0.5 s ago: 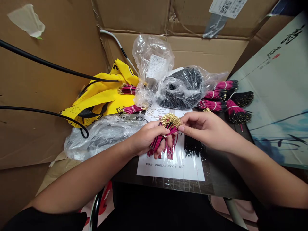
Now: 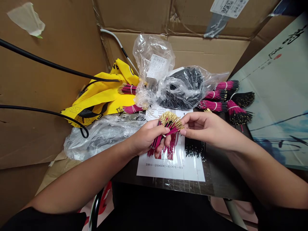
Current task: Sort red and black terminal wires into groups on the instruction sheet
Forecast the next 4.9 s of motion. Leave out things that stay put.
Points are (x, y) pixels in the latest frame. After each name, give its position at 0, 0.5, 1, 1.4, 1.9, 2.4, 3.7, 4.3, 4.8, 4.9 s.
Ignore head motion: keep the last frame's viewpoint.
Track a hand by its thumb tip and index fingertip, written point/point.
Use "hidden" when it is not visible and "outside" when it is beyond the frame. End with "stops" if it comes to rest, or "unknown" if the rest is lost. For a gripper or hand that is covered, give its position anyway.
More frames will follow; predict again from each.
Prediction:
loose bunch of red and black terminal wires: (164, 129) (163, 129) (162, 128) (162, 127) (162, 127) (160, 126) (152, 122) (157, 124) (163, 129) (163, 129)
few red terminal wires: hidden hidden hidden hidden (172, 127) (183, 117) hidden hidden hidden hidden
left hand: (172, 130)/(170, 134) (173, 131)/(170, 135) (174, 130)/(170, 138) (171, 127)/(169, 135) (172, 126)/(173, 131) (171, 124)/(166, 137) (161, 114)/(156, 120) (167, 120)/(161, 129) (170, 132)/(167, 139) (171, 132)/(168, 140)
right hand: (179, 134)/(181, 130) (178, 131)/(179, 130) (176, 130)/(177, 129) (177, 128)/(176, 127) (177, 125)/(175, 127) (197, 112)/(198, 112) (190, 119)/(179, 125) (190, 135)/(183, 137) (179, 128)/(180, 131) (180, 128)/(180, 131)

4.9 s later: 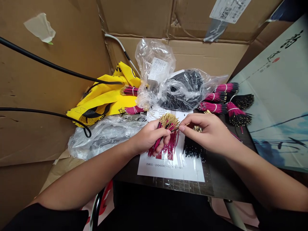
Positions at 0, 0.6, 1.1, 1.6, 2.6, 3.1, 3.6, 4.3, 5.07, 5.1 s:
single black terminal wire: hidden hidden hidden (176, 128) (175, 128) (203, 125) (196, 137) hidden hidden hidden
left hand: (172, 132)/(168, 140) (172, 129)/(166, 133) (174, 132)/(169, 133) (174, 129)/(170, 137) (173, 131)/(170, 131) (171, 128)/(168, 131) (173, 134)/(171, 137) stops
right hand: (180, 128)/(180, 131) (179, 130)/(178, 133) (176, 130)/(176, 134) (177, 130)/(175, 131) (176, 130)/(174, 132) (209, 126)/(210, 128) (198, 128)/(196, 123) (176, 130)/(175, 132) (179, 126)/(178, 128) (180, 125)/(179, 127)

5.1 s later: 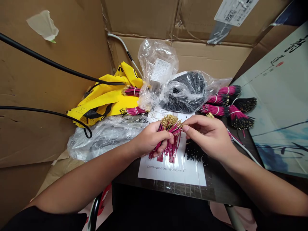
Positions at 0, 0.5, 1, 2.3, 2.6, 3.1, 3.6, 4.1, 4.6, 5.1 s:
banded bundle of red and black gold-tipped wires: (219, 125) (219, 125) (219, 125) (219, 125) (218, 124) (217, 123) (225, 123) (273, 128) (254, 147) (243, 143)
single black terminal wire: (179, 129) (179, 130) (190, 134) hidden hidden hidden hidden hidden hidden hidden
left hand: (174, 137)/(172, 139) (174, 136)/(171, 140) (179, 135)/(171, 144) (173, 132)/(171, 143) (171, 127)/(167, 139) (172, 125)/(166, 136) stops
right hand: (183, 128)/(182, 130) (189, 127)/(189, 130) (198, 133)/(199, 135) (180, 130)/(181, 136) (202, 122)/(197, 119) (219, 131)/(222, 130) (228, 129)/(234, 132) (250, 127)/(249, 126) (234, 141)/(242, 135) (232, 137)/(229, 136)

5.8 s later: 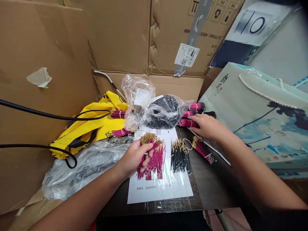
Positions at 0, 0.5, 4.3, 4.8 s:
loose bunch of red and black terminal wires: (146, 151) (145, 148) (140, 143) (140, 144)
banded bundle of red wires with dark ends: (189, 123) (191, 117) stops
left hand: (154, 143)/(151, 154) (152, 142)/(148, 153) (148, 138)/(146, 143) (149, 139)/(146, 144)
right hand: (192, 128)/(189, 120) (194, 123)/(193, 120) outside unknown

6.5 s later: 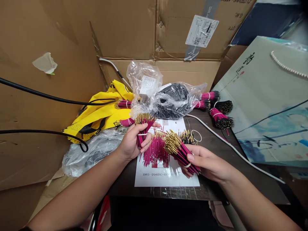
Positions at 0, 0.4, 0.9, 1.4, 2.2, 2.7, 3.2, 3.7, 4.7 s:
loose bunch of red and black terminal wires: (143, 128) (141, 127) (145, 131) (146, 132) (144, 130) (146, 130) (154, 137) (154, 139) (155, 140)
banded bundle of red and black gold-tipped wires: (181, 152) (166, 155) (162, 160) (163, 158) (164, 151) (198, 146) (212, 137) (217, 137) (213, 136)
left hand: (149, 124)/(157, 127) (147, 122)/(151, 125) (155, 128)/(158, 129) (155, 130)/(159, 131) (154, 126)/(155, 129) (157, 128)/(156, 130) (157, 144)/(162, 138) (152, 144)/(163, 137) (155, 148)/(161, 139)
right hand: (187, 156)/(178, 160) (173, 161)/(161, 163) (169, 168)/(163, 169) (169, 171)/(158, 159) (169, 160)/(166, 157) (202, 157)/(193, 151) (203, 147)/(205, 141) (207, 146)/(209, 140) (207, 142)/(214, 140)

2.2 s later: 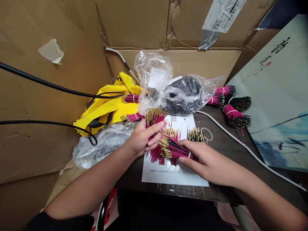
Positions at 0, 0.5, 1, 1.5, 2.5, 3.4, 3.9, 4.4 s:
loose bunch of red and black terminal wires: (154, 126) (155, 126) (163, 134) (164, 135) (165, 137) (155, 127) (167, 138) (170, 144)
banded bundle of red and black gold-tipped wires: (175, 149) (212, 146) (228, 136) (233, 136) (226, 135) (226, 136) (224, 136) hidden
left hand: (165, 122)/(166, 125) (168, 125)/(165, 126) (167, 142)/(172, 135) (162, 141)/(173, 135) (165, 145)/(171, 136) (166, 128)/(163, 123) (175, 143)/(173, 136) (177, 153)/(180, 145)
right hand: (179, 159)/(176, 155) (216, 157)/(205, 150) (216, 146)/(218, 140) (220, 145)/(222, 140) (219, 141)/(226, 139) (220, 142)/(226, 137) (216, 141)/(227, 141) unknown

